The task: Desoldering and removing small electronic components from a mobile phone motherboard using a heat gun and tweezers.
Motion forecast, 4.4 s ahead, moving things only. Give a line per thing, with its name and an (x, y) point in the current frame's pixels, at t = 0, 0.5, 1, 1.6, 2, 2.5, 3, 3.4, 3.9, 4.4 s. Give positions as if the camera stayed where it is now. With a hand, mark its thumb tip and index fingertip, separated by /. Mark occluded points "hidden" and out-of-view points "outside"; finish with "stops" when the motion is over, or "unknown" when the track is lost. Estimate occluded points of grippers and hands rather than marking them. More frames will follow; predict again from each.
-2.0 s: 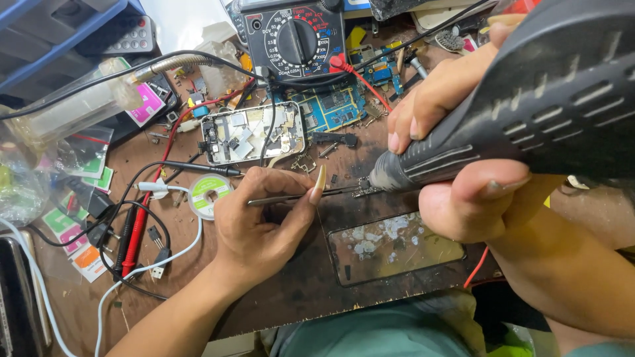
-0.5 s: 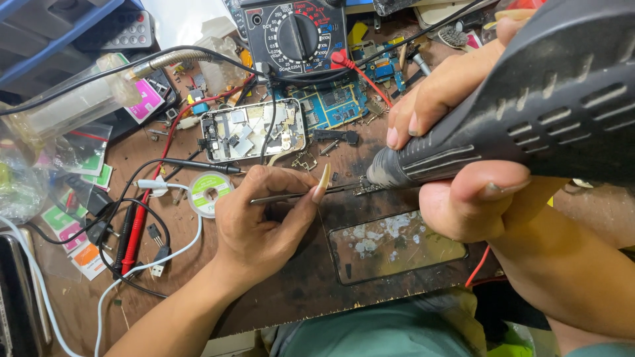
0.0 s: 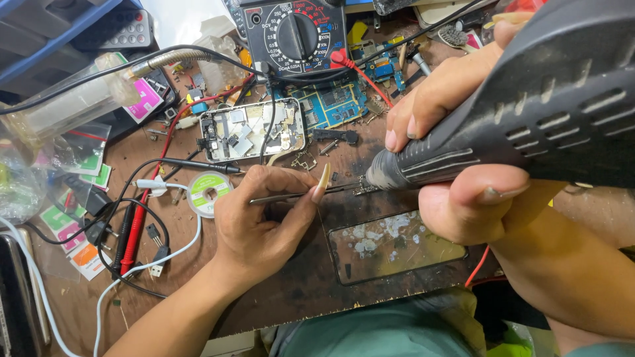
black heat gun: (526, 117) (528, 120) (528, 115) (527, 112) (527, 119) (530, 117) (531, 119) (526, 123) (540, 110) (565, 110)
metal tweezers: (301, 194) (302, 195) (303, 195) (302, 195) (302, 194) (302, 194) (303, 194) (303, 194) (293, 196) (282, 185)
left hand: (316, 191)/(302, 188) (320, 193)/(303, 189) (321, 193)/(304, 189) (320, 193)/(302, 191) (320, 192)/(302, 191) (320, 193)/(302, 191) (320, 192)/(303, 190) (321, 193)/(301, 192) (310, 190)/(290, 188) (290, 182)/(269, 180)
right hand: (499, 189)/(430, 108) (510, 190)/(468, 61) (509, 185)/(477, 64) (501, 182)/(451, 84) (505, 189)/(465, 67) (507, 187)/(469, 62) (520, 195)/(482, 48) (509, 196)/(478, 50) (516, 188)/(428, 127) (507, 161)/(522, 69)

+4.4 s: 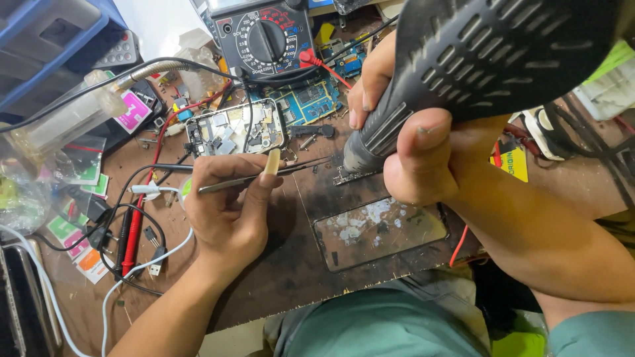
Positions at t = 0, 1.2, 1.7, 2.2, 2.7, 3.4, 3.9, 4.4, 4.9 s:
black heat gun: (461, 74) (452, 84) (441, 83) (430, 88) (422, 92) stops
metal tweezers: (260, 177) (273, 183) (273, 183) (275, 180) stops
left hand: (268, 173)/(247, 173) (282, 179)/(265, 176) (281, 178)/(270, 174) (284, 176)/(271, 171) (285, 176)/(272, 172) (286, 177)/(273, 173) stops
right hand: (419, 123)/(429, 44) (410, 138)/(380, 94) (402, 122)/(381, 112) (439, 118)/(459, 45) (427, 120)/(446, 62) (433, 125)/(458, 50) (434, 126)/(456, 45) (429, 131)/(445, 46) (433, 130)/(452, 51)

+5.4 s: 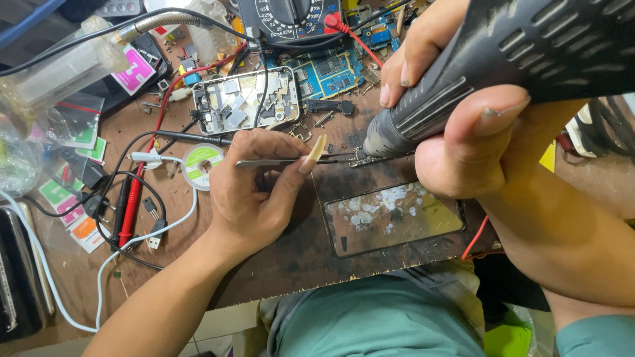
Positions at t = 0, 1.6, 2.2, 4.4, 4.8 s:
green and red flux syringe: hidden hidden hidden (477, 116) (460, 111)
right hand: (489, 108)/outside (486, 107)/(497, 23) (474, 111)/(438, 55) outside (448, 120)/(446, 81)

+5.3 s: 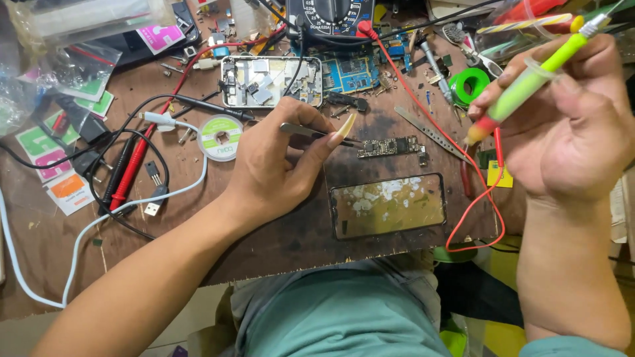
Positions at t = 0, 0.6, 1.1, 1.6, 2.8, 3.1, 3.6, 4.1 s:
green and red flux syringe: (524, 87) (454, 111) (431, 113) (423, 116) (420, 120) (419, 120) (417, 120) (449, 112)
left hand: (334, 136)/(321, 127) (334, 143)/(322, 137) (342, 147)/(325, 139) (340, 147)/(324, 139) (340, 144)/(324, 136) (339, 142)/(325, 134) (339, 142)/(325, 135) (338, 139)/(319, 134)
right hand: (547, 83)/(550, 55) (542, 50)/(512, 52) (497, 68)/(490, 72) (494, 68)/(483, 75) (491, 69)/(479, 80) (489, 71)/(476, 81) (488, 68)/(475, 80) (535, 58)/(519, 57)

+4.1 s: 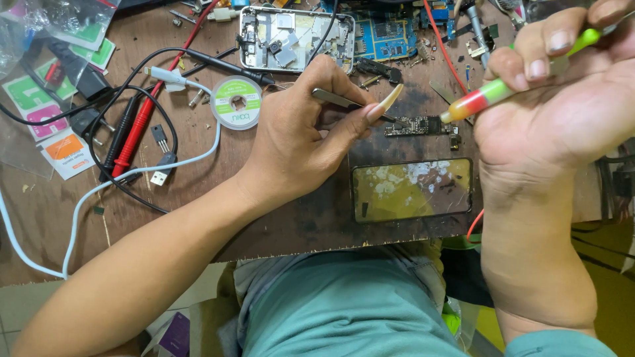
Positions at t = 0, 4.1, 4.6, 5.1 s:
black heat gun: hidden (561, 107) (557, 103) (551, 98)
green and red flux syringe: (504, 87) (478, 67) stops
right hand: (622, 26)/(601, 24) (571, 90)/(602, 79) unknown

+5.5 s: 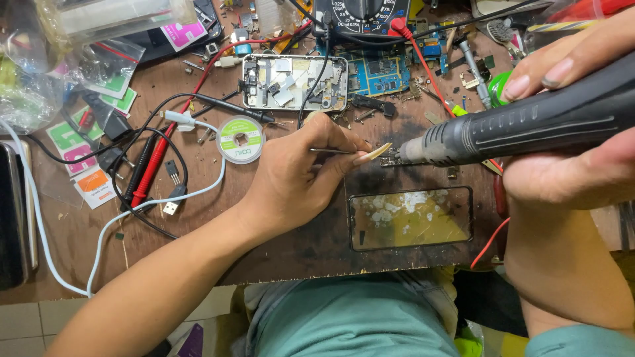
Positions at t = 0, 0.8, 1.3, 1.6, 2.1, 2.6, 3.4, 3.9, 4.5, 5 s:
black heat gun: (536, 125) (544, 125) (553, 113) (559, 116) (561, 117) (575, 112) (625, 109) (634, 106) outside outside
left hand: (360, 157)/(345, 152) (358, 153)/(345, 148) (359, 148)/(342, 142) stops
right hand: outside/(557, 86) outside/(604, 77) outside/(576, 76) outside/(568, 81) outside/(557, 89) outside/(558, 88) outside/(545, 91) (632, 145)/(560, 75) outside/(608, 37) (632, 161)/(607, 73)

